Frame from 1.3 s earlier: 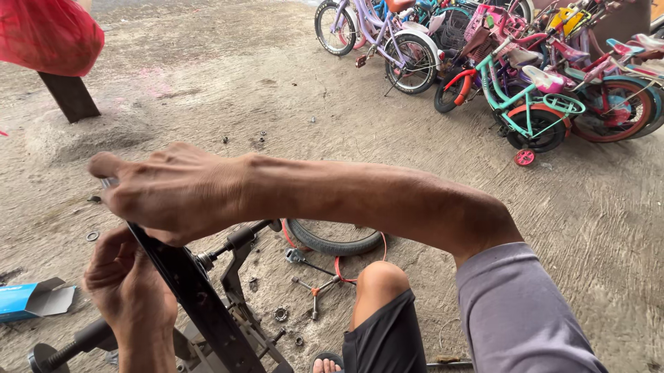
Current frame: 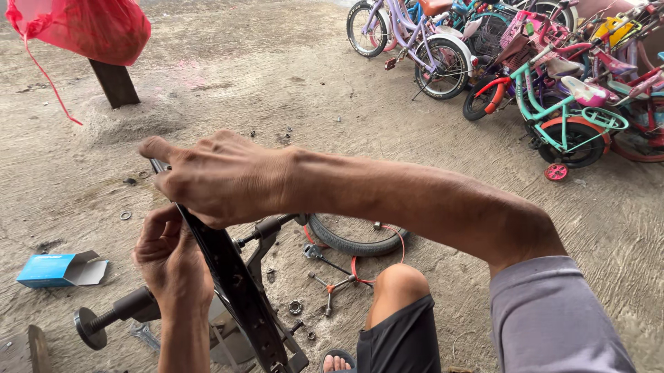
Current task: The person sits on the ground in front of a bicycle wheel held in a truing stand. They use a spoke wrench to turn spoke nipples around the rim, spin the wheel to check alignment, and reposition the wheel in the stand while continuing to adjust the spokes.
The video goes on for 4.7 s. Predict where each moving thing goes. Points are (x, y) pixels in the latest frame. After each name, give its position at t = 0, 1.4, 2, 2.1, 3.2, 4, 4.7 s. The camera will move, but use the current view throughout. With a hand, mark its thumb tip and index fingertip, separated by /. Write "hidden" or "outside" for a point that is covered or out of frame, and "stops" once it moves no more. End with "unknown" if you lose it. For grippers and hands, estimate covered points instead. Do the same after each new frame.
black spoked bicycle wheel: (233, 282) (237, 285) (236, 287) (236, 287) (195, 255) (205, 305) (144, 359)
small screwdriver with red patterned handle: (159, 166) (166, 166) (167, 170) (165, 169) (397, 238) (391, 268) (385, 296)
left hand: (192, 217)/(186, 206) (193, 217)/(189, 208) (189, 216)/(190, 210) (192, 223)/(187, 214) (168, 242)/(162, 239) (260, 372)/outside (232, 363)/(225, 359)
right hand: (198, 201)/(204, 187) (194, 206)/(197, 190) (189, 206)/(208, 195) (193, 206)/(201, 195) (384, 244)/(383, 246) (317, 324)/(316, 321) (274, 318)/(274, 306)

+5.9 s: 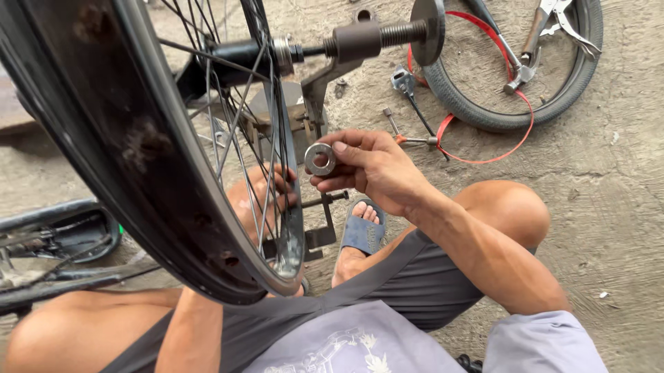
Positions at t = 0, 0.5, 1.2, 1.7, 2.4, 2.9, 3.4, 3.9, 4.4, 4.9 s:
black spoked bicycle wheel: (187, 135) (189, 124) (203, 125) (185, 126) (181, 142) (182, 143) (184, 143) (187, 144) (180, 145) (186, 148)
round metal spoke wrench: (320, 159) (318, 153) (316, 165) (298, 194) (280, 197) (287, 198) stops
left hand: (274, 173)/(290, 176) (302, 207)/(289, 203) (296, 193)/(290, 184) (253, 166)/(278, 173) (274, 211)/(281, 176) (276, 211)/(280, 180) (276, 213)/(279, 179) (269, 202)/(276, 179) (268, 201)/(271, 188) (274, 193)/(280, 177)
right hand: (336, 143)/(316, 145) (332, 153)/(315, 139) (325, 159)/(313, 147) (311, 189)/(299, 174) (292, 209)/(287, 190) (294, 204)/(288, 185) (293, 200)/(288, 184) (290, 205)/(287, 187) (299, 198)/(284, 180) (294, 210)/(287, 190)

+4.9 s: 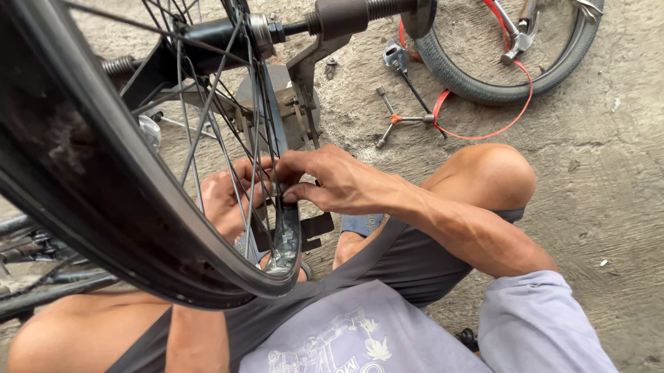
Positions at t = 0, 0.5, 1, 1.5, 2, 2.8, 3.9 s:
left hand: (267, 181)/(273, 165) (278, 187)/(267, 172) (282, 185)/(270, 167) (275, 187)/(267, 167) (277, 193)/(268, 167) (269, 188)/(275, 169) (265, 192)/(267, 183)
right hand: (289, 199)/(281, 177) (287, 185)/(272, 170) (295, 189)/(276, 175) (283, 180)/(277, 171) (287, 188)/(273, 178) (290, 187)/(284, 174) (289, 182)/(288, 172)

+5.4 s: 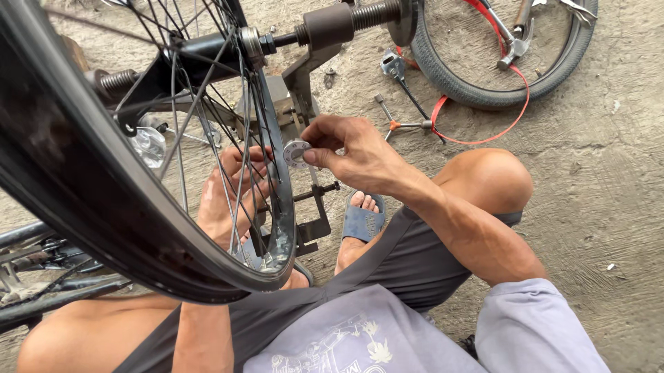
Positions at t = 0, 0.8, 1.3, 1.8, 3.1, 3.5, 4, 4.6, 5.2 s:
round metal spoke wrench: (297, 154) (280, 191) (281, 189) (279, 189) (299, 159) (297, 162) (298, 161) (287, 191) (268, 199)
left hand: (268, 187)/(259, 160) (267, 202)/(269, 175) (281, 196)/(270, 177) (257, 188)/(269, 181) (254, 207)/(256, 217) (261, 202)/(244, 159) (260, 197)/(253, 186) (254, 174)/(261, 151) (264, 210)/(264, 161)
right hand: (308, 159)/(304, 146) (288, 192)/(285, 179) (295, 192)/(282, 177) (292, 196)/(290, 180) (306, 159)/(307, 150) (304, 163)/(306, 152) (304, 162)/(308, 150) (300, 196)/(292, 178) (282, 203)/(276, 183)

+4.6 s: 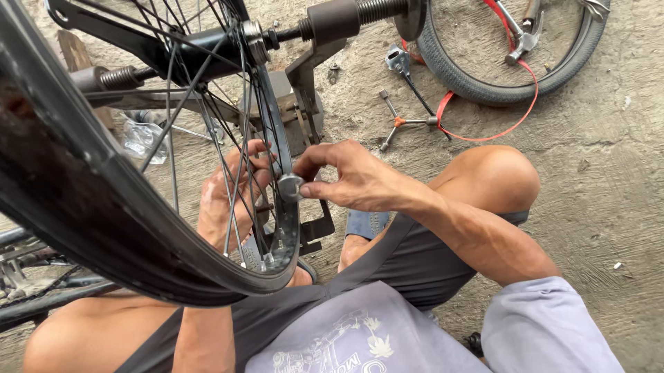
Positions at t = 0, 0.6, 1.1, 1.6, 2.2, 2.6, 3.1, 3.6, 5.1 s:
round metal spoke wrench: (290, 188) (272, 196) (272, 192) (277, 188) (274, 191) (272, 185) (291, 183) hidden (282, 188)
left hand: (258, 170)/(265, 147) (268, 206)/(267, 157) (260, 192)/(262, 160) (280, 196)/(272, 157) (267, 199)/(265, 164) (274, 189)/(267, 159) (266, 177)/(267, 172) (276, 164)/(263, 181) (280, 199)/(270, 188)
right hand: (303, 192)/(296, 174) (285, 199)/(280, 179) (290, 185)/(279, 181) (292, 200)/(288, 186) (289, 184)/(286, 182) (295, 187)/(279, 182) (304, 182)/(283, 172) (289, 177)/(273, 163) (295, 188)/(286, 178)

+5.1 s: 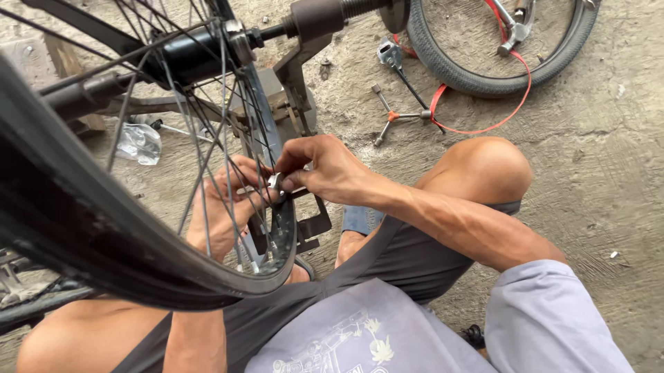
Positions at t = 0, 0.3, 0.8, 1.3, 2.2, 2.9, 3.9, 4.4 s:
round metal spoke wrench: (275, 185) (277, 178) (292, 171) (272, 190) (272, 179) (273, 185) (271, 178) (293, 163)
left hand: (274, 196)/(263, 185) (293, 186)/(255, 167) (264, 174)/(266, 175) (258, 188)/(260, 179) (268, 173)/(265, 169) (259, 196)/(257, 187) (273, 186)/(270, 169) (275, 175)/(256, 182)
right hand: (288, 184)/(279, 175) (284, 185)/(269, 173) (299, 173)/(298, 163) (282, 191)/(283, 173) (278, 190)/(281, 178) (287, 191)/(283, 139) (281, 186)/(271, 138) (291, 187)/(267, 137)

